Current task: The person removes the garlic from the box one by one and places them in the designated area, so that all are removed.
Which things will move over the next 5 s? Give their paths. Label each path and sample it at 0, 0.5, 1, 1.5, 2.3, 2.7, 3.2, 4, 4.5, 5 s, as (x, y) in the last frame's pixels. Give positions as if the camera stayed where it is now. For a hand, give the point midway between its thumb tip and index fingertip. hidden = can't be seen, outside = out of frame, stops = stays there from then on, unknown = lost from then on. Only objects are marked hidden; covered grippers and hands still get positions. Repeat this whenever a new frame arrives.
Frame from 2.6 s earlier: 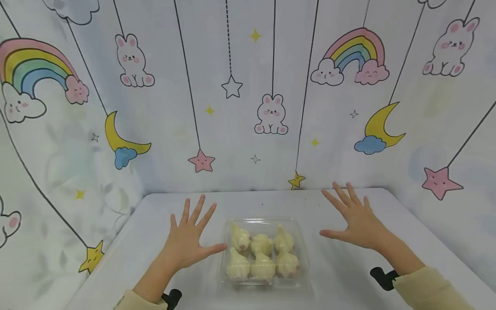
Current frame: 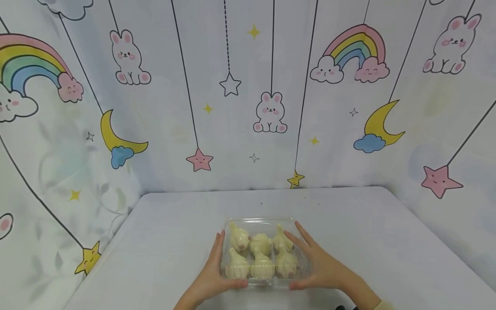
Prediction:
clear plastic hinged box lid: (262, 250) (262, 249) (262, 248) (264, 242) (265, 230) (263, 213) (262, 195) (259, 189) (261, 199) (261, 205)
left hand: (235, 256) (236, 257) (236, 255) (232, 254) (223, 254) (225, 252) (232, 256) stops
right hand: (289, 259) (289, 259) (289, 257) (291, 255) (296, 236) (299, 211) (302, 195) (293, 199) (293, 204) (293, 207)

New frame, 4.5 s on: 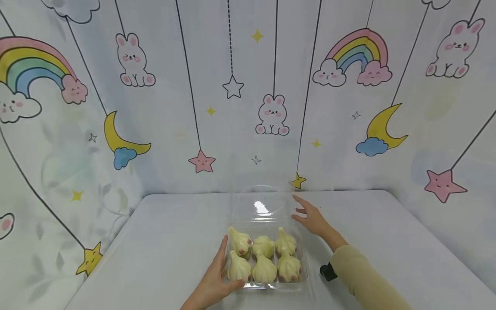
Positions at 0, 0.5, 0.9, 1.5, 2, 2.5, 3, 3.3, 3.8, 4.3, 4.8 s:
right hand: (295, 207) (295, 210) (295, 211) (298, 210) (290, 216) (281, 223) (262, 231) (251, 233) (237, 238) (235, 238) (232, 241)

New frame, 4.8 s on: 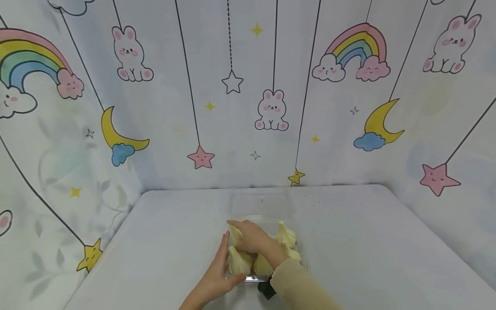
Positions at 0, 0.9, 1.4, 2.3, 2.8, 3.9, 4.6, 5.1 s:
white garlic bulb: (238, 235) (243, 230) (247, 230) (258, 226) (267, 224) (300, 217) (318, 216) (320, 221)
right hand: (233, 236) (238, 229) (242, 230) (253, 223) (264, 220) (297, 214) (318, 212) (320, 217)

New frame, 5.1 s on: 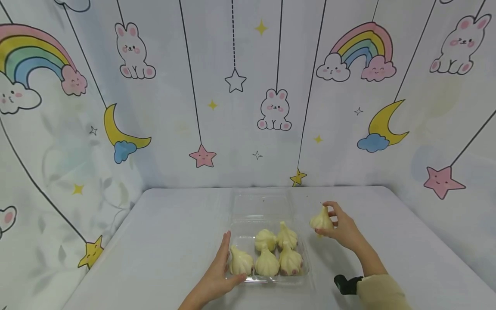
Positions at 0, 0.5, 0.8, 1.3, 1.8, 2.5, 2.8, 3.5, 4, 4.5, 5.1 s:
right hand: (322, 219) (318, 221) (318, 223) (319, 224) (322, 224) (327, 215) (327, 213) (317, 212) (303, 214) (288, 218) (270, 224)

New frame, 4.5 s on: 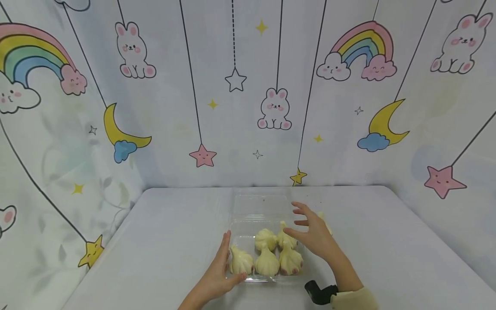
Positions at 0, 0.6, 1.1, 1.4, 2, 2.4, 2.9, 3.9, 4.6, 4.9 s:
right hand: (288, 217) (271, 223) (264, 224) (261, 229) (257, 233) (257, 235) (258, 234) (253, 237) (258, 233) (265, 228)

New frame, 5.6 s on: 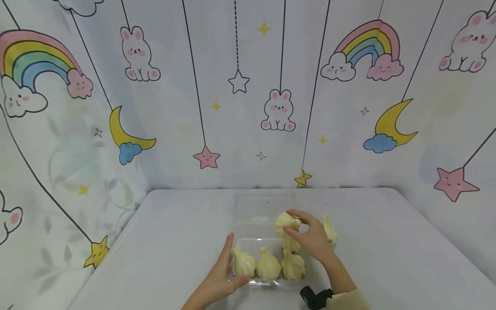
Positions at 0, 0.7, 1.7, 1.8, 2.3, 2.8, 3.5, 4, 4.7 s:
white garlic bulb: (287, 225) (304, 226) (334, 219) (338, 219) (349, 220) (352, 227) (349, 233) stops
right hand: (287, 221) (303, 221) (333, 217) (338, 217) (351, 219) (354, 227) (350, 233) (351, 233) (358, 224)

